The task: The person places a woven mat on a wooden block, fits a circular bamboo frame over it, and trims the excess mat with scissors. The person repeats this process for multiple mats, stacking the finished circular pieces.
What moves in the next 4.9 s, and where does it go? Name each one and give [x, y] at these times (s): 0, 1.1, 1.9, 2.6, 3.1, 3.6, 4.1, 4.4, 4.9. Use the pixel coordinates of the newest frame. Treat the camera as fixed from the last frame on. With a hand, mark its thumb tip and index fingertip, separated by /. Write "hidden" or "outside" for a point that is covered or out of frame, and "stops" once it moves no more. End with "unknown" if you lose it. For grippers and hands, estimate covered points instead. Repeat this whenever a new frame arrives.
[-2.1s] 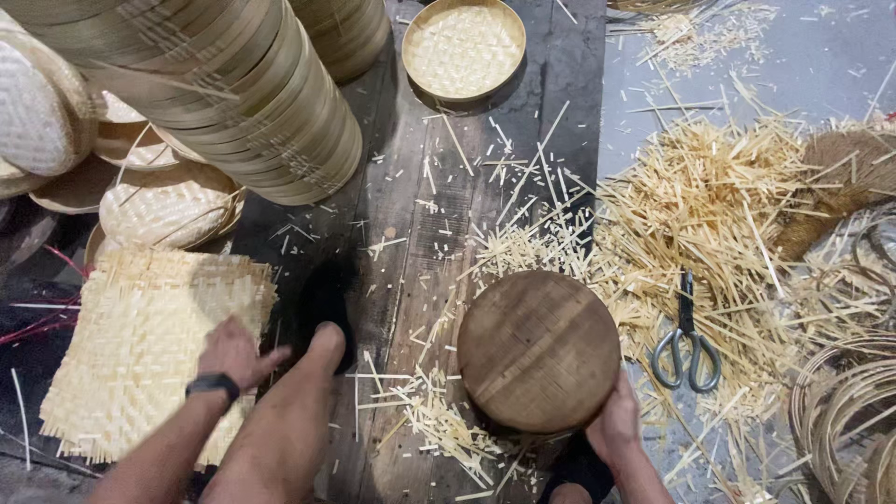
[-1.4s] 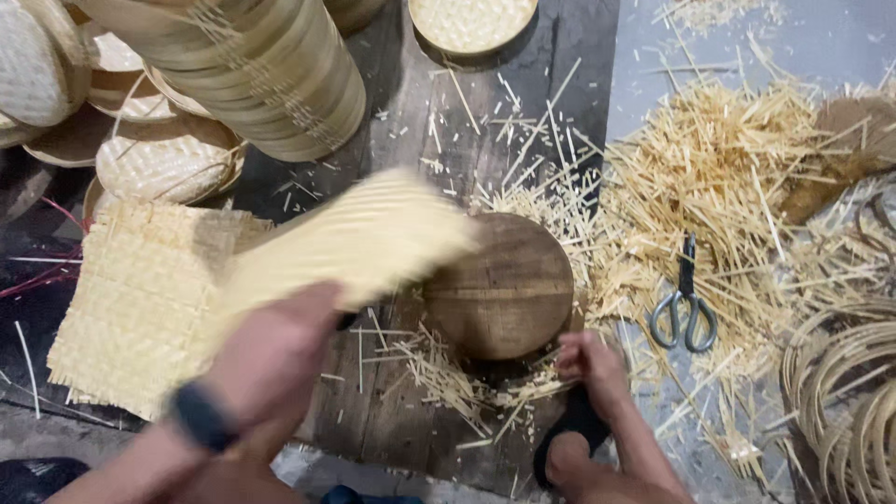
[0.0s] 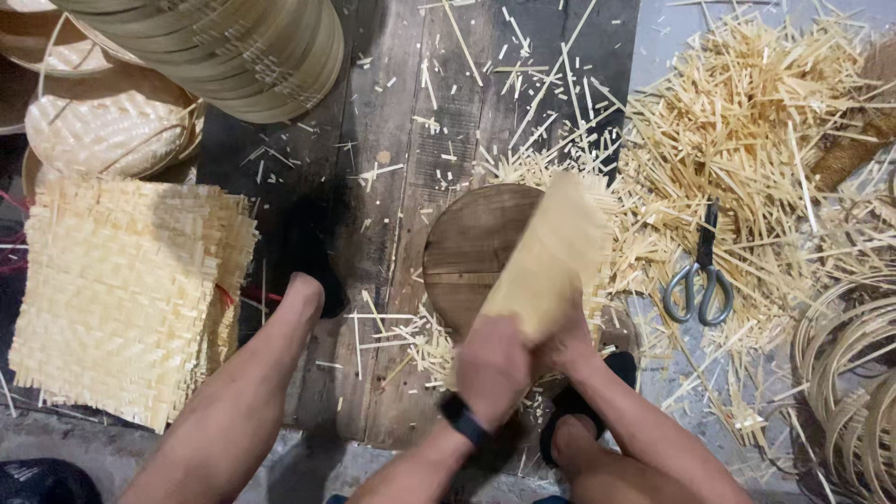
woven bamboo mat: [549, 260] [475, 255] [506, 273] stops
circular bamboo hoop: hidden hidden [862, 200] [583, 275] [564, 320] [562, 285] [597, 207] [562, 351] [561, 432]
left hand: [504, 334]/[507, 329] [415, 260]/[387, 246] [568, 259]/[587, 254] [428, 217]/[430, 239] [456, 214]/[447, 244] [436, 203]/[440, 234] [444, 264]/[481, 273] [472, 257]/[504, 268] [520, 264]/[509, 339]
right hand: [512, 319]/[517, 279] outside [881, 397]/[878, 377] [772, 249]/[715, 243] [721, 250]/[733, 296] [740, 253]/[714, 296] [733, 271]/[689, 283] [637, 294]/[677, 262] [527, 318]/[564, 314]

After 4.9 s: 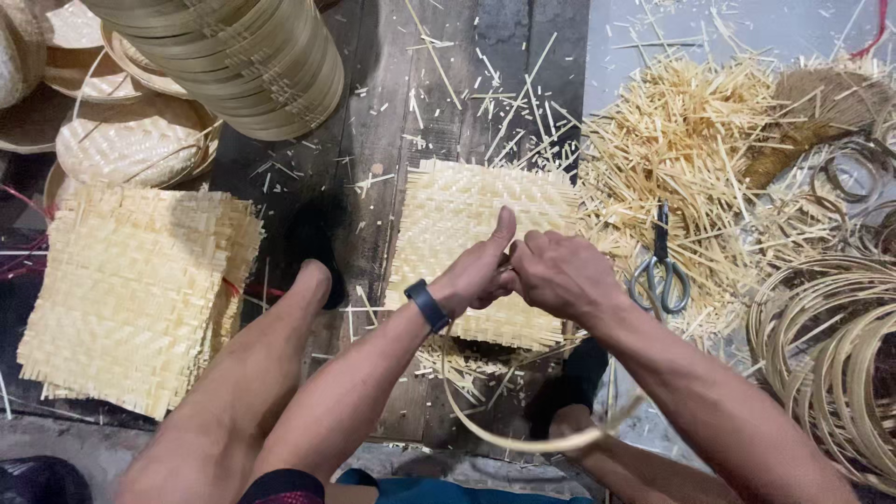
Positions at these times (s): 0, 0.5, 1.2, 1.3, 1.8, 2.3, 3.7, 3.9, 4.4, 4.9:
woven bamboo mat: [479, 238] [479, 238] [479, 238] [479, 238] [479, 238] [479, 238] [499, 228] [505, 232] [505, 237] [498, 246]
circular bamboo hoop: [539, 357] [542, 293] [508, 208] [499, 219] [491, 243] [492, 243] [502, 239] [509, 243] [506, 243] [498, 248]
left hand: [498, 209]/[492, 278] [452, 205]/[482, 232] [390, 190]/[407, 205] [381, 198]/[404, 198] [411, 236]/[405, 229] [415, 254]/[410, 243] [470, 196]/[464, 182] [500, 183]/[501, 181] [506, 181]/[498, 192] [504, 183]/[489, 198]
right hand: [506, 267]/[537, 265] [586, 206]/[587, 191] [617, 225]/[612, 204] [603, 232]/[601, 210] [565, 252]/[572, 234] [563, 242]/[571, 240] [458, 312]/[472, 260] [462, 327]/[468, 276] [522, 182]/[521, 184] [546, 197]/[547, 220]

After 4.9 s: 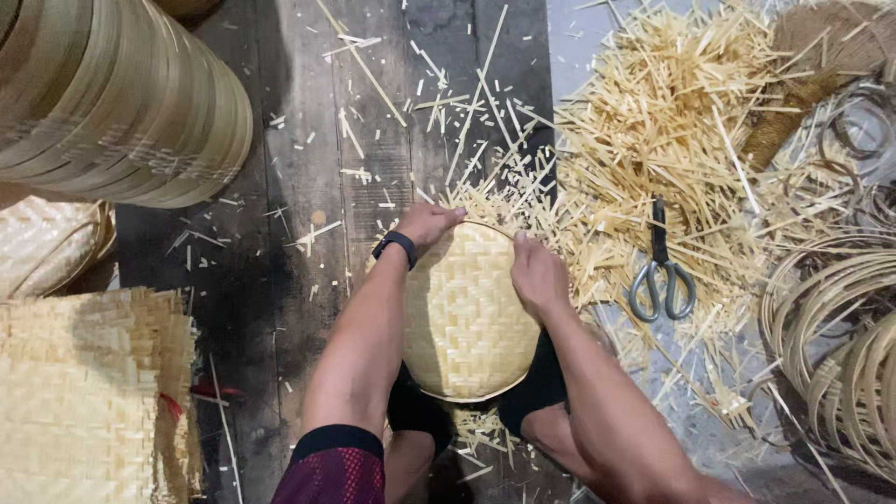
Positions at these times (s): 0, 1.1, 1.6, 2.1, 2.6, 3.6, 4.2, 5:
woven bamboo mat: [468, 311] [471, 327] [479, 306] [479, 343] [480, 369] [561, 401] [523, 446] [431, 392]
circular bamboo hoop: [468, 311] [476, 331] [479, 315] [479, 352] [479, 375] [496, 323] [504, 330] [496, 316]
left hand: [465, 212]/[450, 226] [394, 260]/[395, 283] [387, 251]/[389, 264] [393, 277]/[373, 281] [359, 315]/[344, 311] [383, 288]/[390, 278] [461, 339]/[446, 291] [528, 329]/[502, 276]
right hand: [518, 236]/[522, 257] [416, 246]/[462, 265] [439, 367]/[438, 328] [447, 436]/[442, 407] [591, 356]/[604, 333] [580, 285]/[568, 281] [516, 325]/[508, 283] [643, 319]/[653, 308]

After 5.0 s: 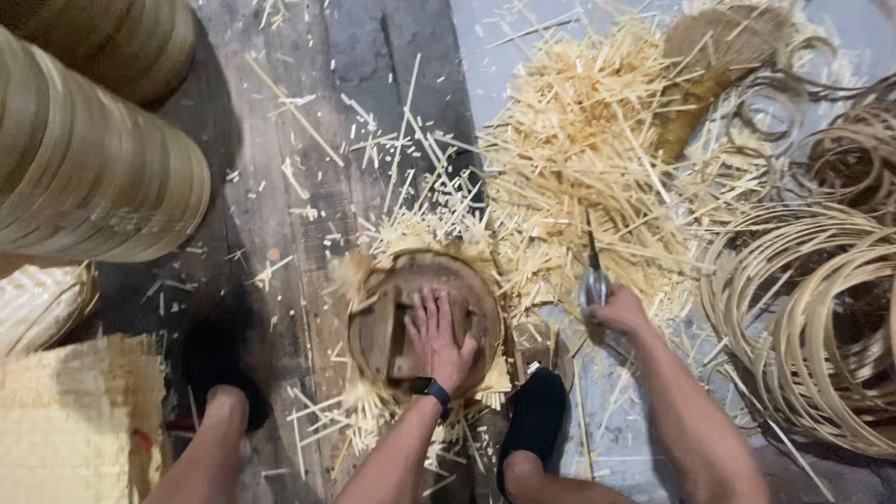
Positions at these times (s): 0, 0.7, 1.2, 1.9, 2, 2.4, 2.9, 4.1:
round wooden block: [424, 323] [431, 324] [431, 327] [432, 333] [429, 333] [434, 337] [426, 335] [425, 348]
woven bamboo mat: [367, 399] [368, 400] [373, 411] [361, 391] [353, 383] [402, 250] [428, 255] [402, 273]
circular bamboo hoop: [424, 325] [430, 328] [429, 330] [430, 335] [428, 335] [433, 340] [425, 340] [423, 350]
metal scissors: [594, 276] [565, 292] [527, 313] [500, 286] [508, 292] [494, 283] [492, 287] [513, 304]
left hand: [471, 337]/[438, 291] [475, 333]/[449, 290] [479, 335]/[449, 290] [470, 359]/[460, 303] [465, 364]/[462, 308] [453, 374]/[468, 323] [477, 348]/[431, 309] [465, 340]/[404, 309]
right hand: [593, 318]/[604, 307] [562, 297]/[585, 313] [539, 326]/[552, 316] [518, 301]/[535, 286] [526, 301]/[539, 293] [518, 295]/[533, 279] [517, 301]/[525, 284] [525, 314]/[540, 295]

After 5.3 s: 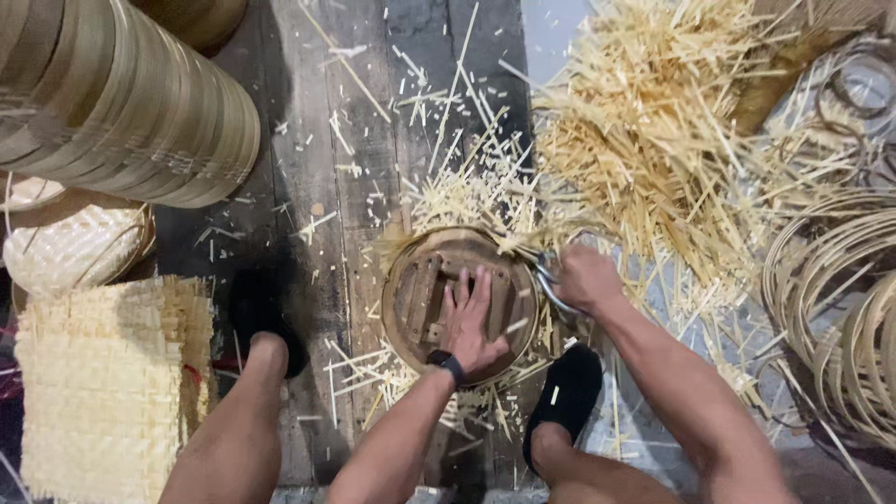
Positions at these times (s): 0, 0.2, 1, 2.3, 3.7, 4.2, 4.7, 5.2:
woven bamboo mat: [403, 246] [422, 231] [471, 222] [534, 246] hidden hidden hidden hidden
metal scissors: [545, 269] [570, 279] [556, 281] [549, 279] [603, 249] [662, 229] [630, 241] [630, 241]
left hand: [499, 344]/[487, 271] [495, 354]/[500, 283] [524, 316]/[475, 278] [518, 358]/[494, 298] [469, 358]/[490, 326] [486, 354]/[480, 332] [516, 243]/[510, 242] [514, 242]/[501, 238]
right hand: [556, 275]/[573, 268] [573, 285]/[590, 273] [564, 289]/[578, 271] [559, 282]/[580, 267] [604, 272]/[614, 270] [654, 248]/[679, 254] [549, 309]/[557, 310] [541, 310]/[551, 321]

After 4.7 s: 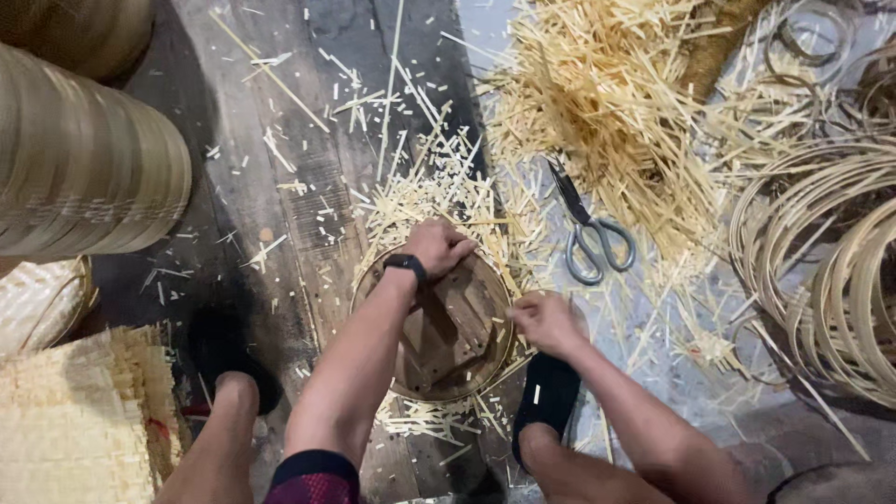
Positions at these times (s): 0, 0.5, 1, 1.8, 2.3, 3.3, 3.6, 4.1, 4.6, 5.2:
round wooden block: [441, 323] [441, 323] [441, 323] [432, 289] [429, 297] [499, 346] [510, 337] [466, 299] [428, 282] [428, 282]
woven bamboo mat: hidden hidden hidden hidden hidden [360, 257] [336, 156] outside stops
circular bamboo hoop: [435, 323] [432, 324] [431, 322] [433, 290] [430, 299] [360, 257] [336, 156] outside stops
woven bamboo mat: [73, 424] [73, 424] [73, 424] [73, 424] [73, 424] [73, 424] [73, 424] [73, 424] [39, 490] outside
left hand: [472, 246]/[466, 245] [470, 245]/[458, 242] [373, 273]/[368, 272] [391, 343]/[389, 348] [402, 360]/[400, 364] [339, 326]/[352, 317] [356, 257]/[343, 243] [203, 375]/[171, 352] [158, 460]/[133, 465] [150, 459]/[152, 452]
right hand: [513, 308]/[522, 307] [505, 309]/[517, 319] [514, 334]/[523, 325] [508, 311]/[509, 306] [501, 310]/[507, 303] [546, 321]/[518, 308] [557, 308]/[531, 295] [549, 293]/[515, 285] [488, 341]/[475, 351] [501, 337]/[491, 347]

